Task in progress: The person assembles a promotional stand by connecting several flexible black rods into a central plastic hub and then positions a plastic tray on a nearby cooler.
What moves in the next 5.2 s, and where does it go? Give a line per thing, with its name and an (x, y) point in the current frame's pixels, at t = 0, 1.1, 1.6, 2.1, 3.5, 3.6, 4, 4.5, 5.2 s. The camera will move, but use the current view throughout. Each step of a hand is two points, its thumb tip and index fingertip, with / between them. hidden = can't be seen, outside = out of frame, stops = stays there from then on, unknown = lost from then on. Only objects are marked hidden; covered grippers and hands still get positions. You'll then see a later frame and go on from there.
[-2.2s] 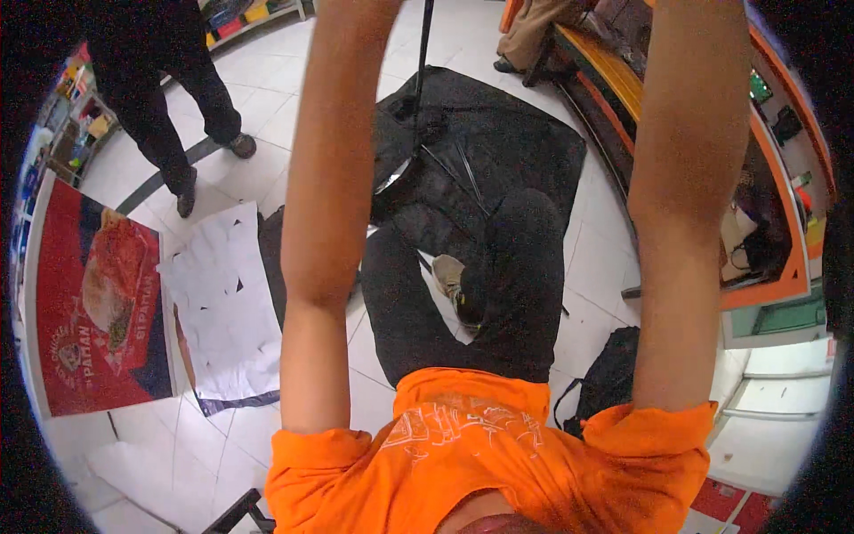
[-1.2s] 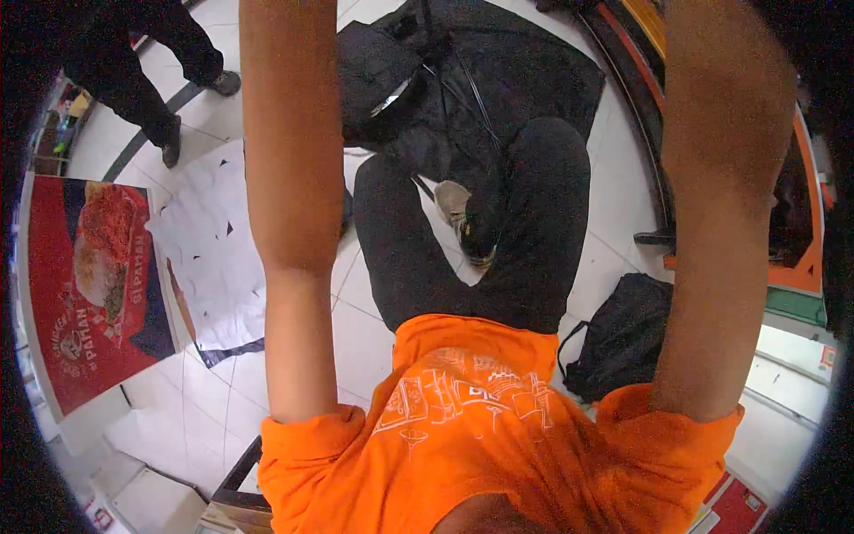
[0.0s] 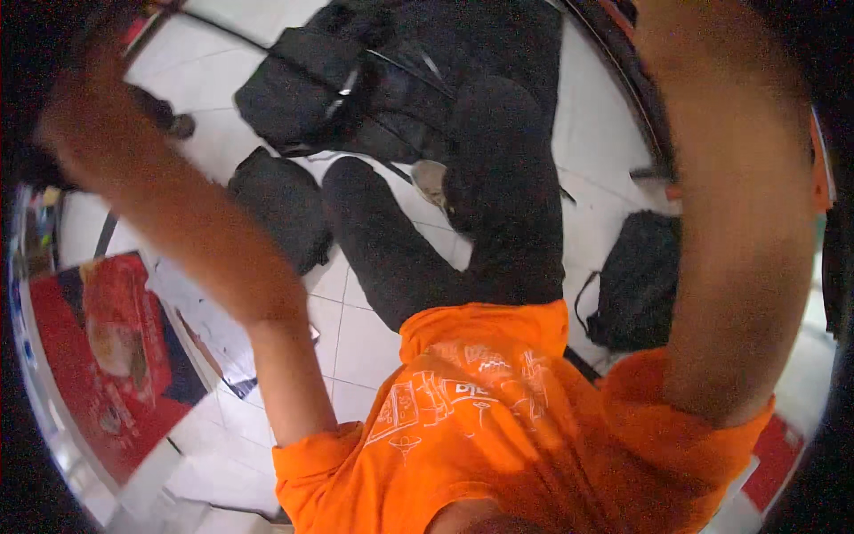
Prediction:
black plastic hub: hidden (103, 121) (141, 139) (138, 148) (157, 121) (147, 133) (123, 160) (128, 155) (115, 151)
flexible black rod: (254, 47) (349, 162) (370, 178) (437, 150) (382, 172) stops
thin flexible black rod: hidden (497, 113) (497, 113) (497, 113) (305, 62) (288, 71) (280, 102) (265, 97) (279, 95)
left hand: (79, 210)/(92, 198) (84, 126)/(94, 122) (127, 130)/(132, 134) (123, 142)/(142, 138) (148, 120)/(148, 120) (136, 129)/(135, 129) (109, 155)/(107, 156) (109, 169)/(120, 150) (98, 155)/(116, 143)
right hand: outside (480, 160)/(458, 158) (432, 168)/(428, 161) (472, 198)/(473, 193) (467, 107)/(452, 96) (472, 110)/(456, 99) (484, 115)/(463, 102) (489, 102)/(469, 92) (487, 113)/(479, 101)

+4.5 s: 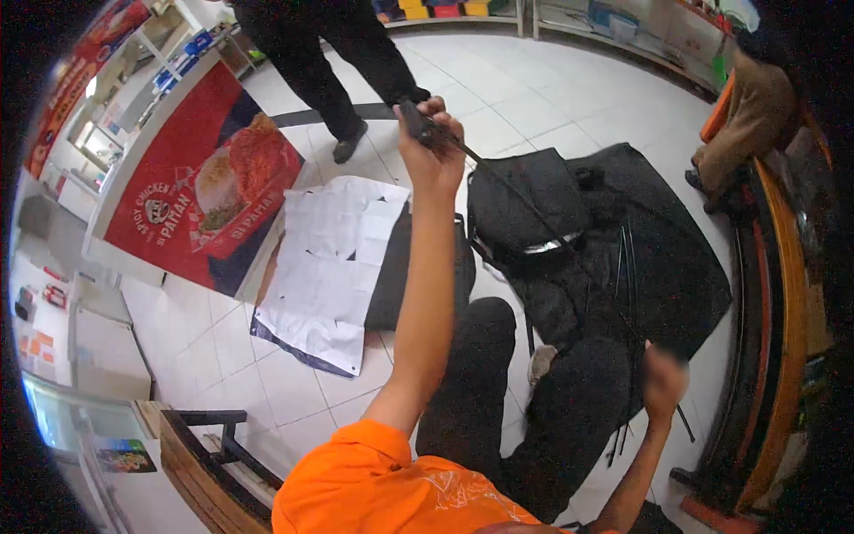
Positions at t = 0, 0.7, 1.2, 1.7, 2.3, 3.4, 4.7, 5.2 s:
black plastic hub: (416, 123) (423, 113) (439, 111) (398, 118) (310, 119) (655, 77) (562, 101) (520, 91)
thin flexible black rod: (540, 218) (554, 232) (563, 238) (610, 304) (564, 186) (618, 135) (430, 56) hidden
flexible black rod: (631, 280) (631, 280) (631, 280) (631, 280) (631, 280) (801, 241) (775, 293) (776, 258)
left hand: (391, 109)/(417, 112) (407, 94)/(433, 112) (422, 94)/(448, 111) (399, 106)/(407, 111) (287, 102)/(308, 110) (644, 26)/(674, 74) (611, 114)/(579, 117) (560, 66)/(542, 104)
right hand: (649, 359)/(646, 343) (643, 367)/(645, 355) (638, 368)/(640, 362) (623, 353)/(628, 345) (625, 385)/(632, 382) unknown

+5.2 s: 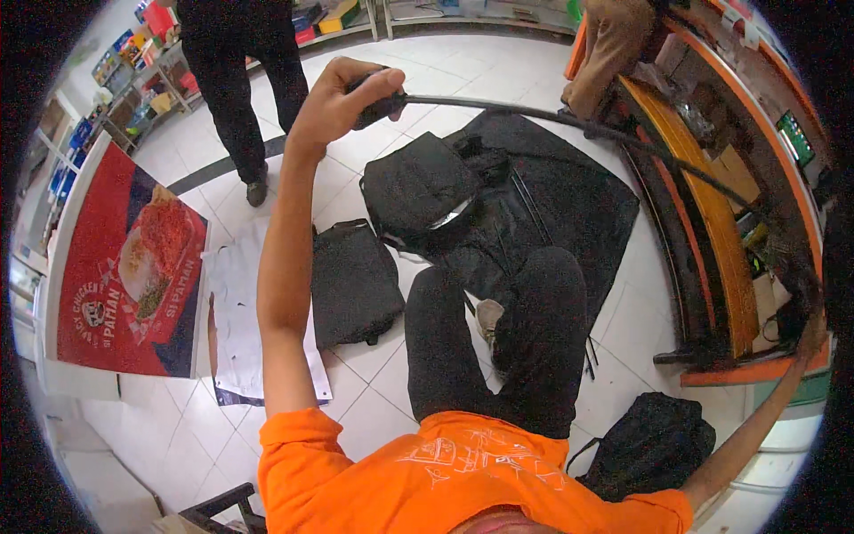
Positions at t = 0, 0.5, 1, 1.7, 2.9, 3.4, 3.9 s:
black plastic hub: (379, 101) (411, 52) (340, 72) (406, 56) hidden hidden (190, 41)
flexible black rod: (470, 304) (470, 304) (470, 304) (470, 304) hidden (506, 295) (648, 277)
flexible black rod: (634, 140) (688, 57) (637, 8) (672, 35) hidden hidden hidden
left hand: (401, 75)/(397, 105) (422, 21)/(422, 33) (343, 39)/(345, 67) (422, 22)/(411, 53) unknown

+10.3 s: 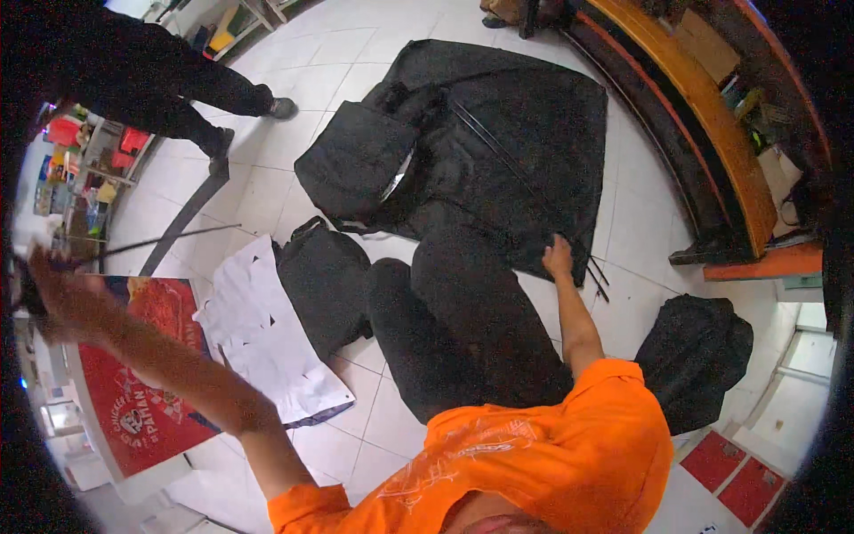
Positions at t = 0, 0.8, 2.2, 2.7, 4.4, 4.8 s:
black plastic hub: (29, 283) (35, 271) (48, 228) (36, 257) (91, 174) (92, 183)
thin flexible black rod: (153, 242) (159, 204) (169, 199) (141, 238) hidden hidden
flexible black rod: (520, 187) (498, 163) (682, 105) (640, 139) hidden hidden
left hand: (54, 243)/(43, 239) (43, 228)/(45, 233) (47, 212)/(40, 214) unknown
right hand: (551, 245)/(558, 232) (563, 218)/(559, 214) (664, 23)/(645, 10) (623, 13)/(609, 3) outside outside

